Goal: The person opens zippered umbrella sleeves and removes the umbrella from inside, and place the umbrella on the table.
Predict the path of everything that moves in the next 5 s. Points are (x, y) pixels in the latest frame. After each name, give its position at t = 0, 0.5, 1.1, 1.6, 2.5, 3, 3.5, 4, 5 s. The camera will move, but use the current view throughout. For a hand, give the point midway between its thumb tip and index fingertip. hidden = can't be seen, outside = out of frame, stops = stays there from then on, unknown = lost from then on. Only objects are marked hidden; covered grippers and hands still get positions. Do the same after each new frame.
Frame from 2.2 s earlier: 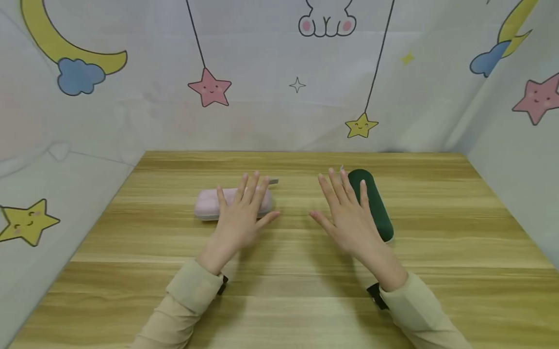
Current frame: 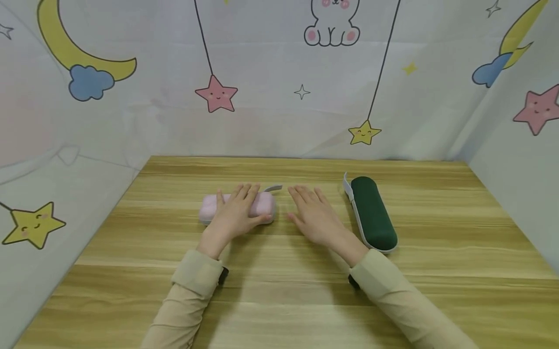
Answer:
right hand: (284, 200) (279, 199) (272, 196) (269, 195) stops

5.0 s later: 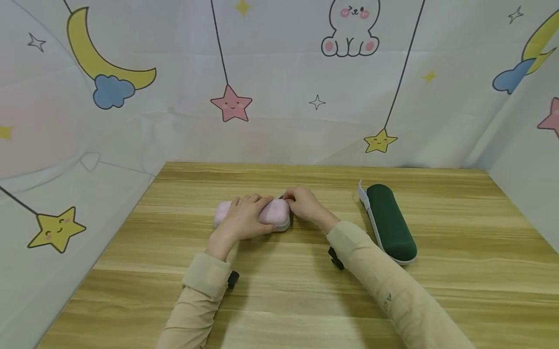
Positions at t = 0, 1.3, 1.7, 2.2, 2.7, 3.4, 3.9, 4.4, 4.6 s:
right hand: (280, 201) (283, 202) (282, 203) (283, 203) (285, 206) (287, 208) stops

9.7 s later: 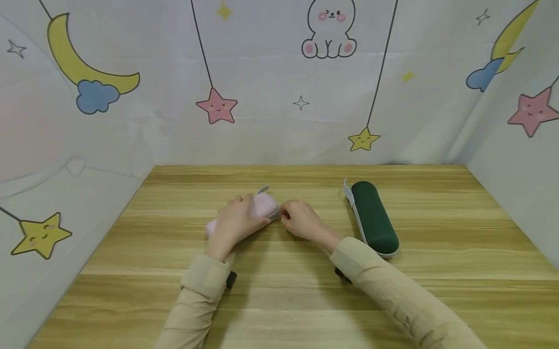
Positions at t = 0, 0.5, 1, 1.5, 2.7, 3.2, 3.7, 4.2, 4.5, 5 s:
left hand: (256, 208) (244, 221) (238, 227) (238, 227) (240, 227) (242, 227) (245, 227) stops

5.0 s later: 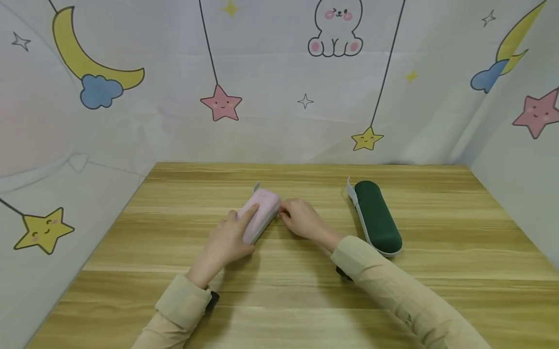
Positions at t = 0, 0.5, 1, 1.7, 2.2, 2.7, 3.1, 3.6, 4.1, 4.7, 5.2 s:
left hand: (251, 225) (251, 224) (253, 225) (254, 225) (256, 225) (259, 226) (259, 225) (259, 225) (262, 224) stops

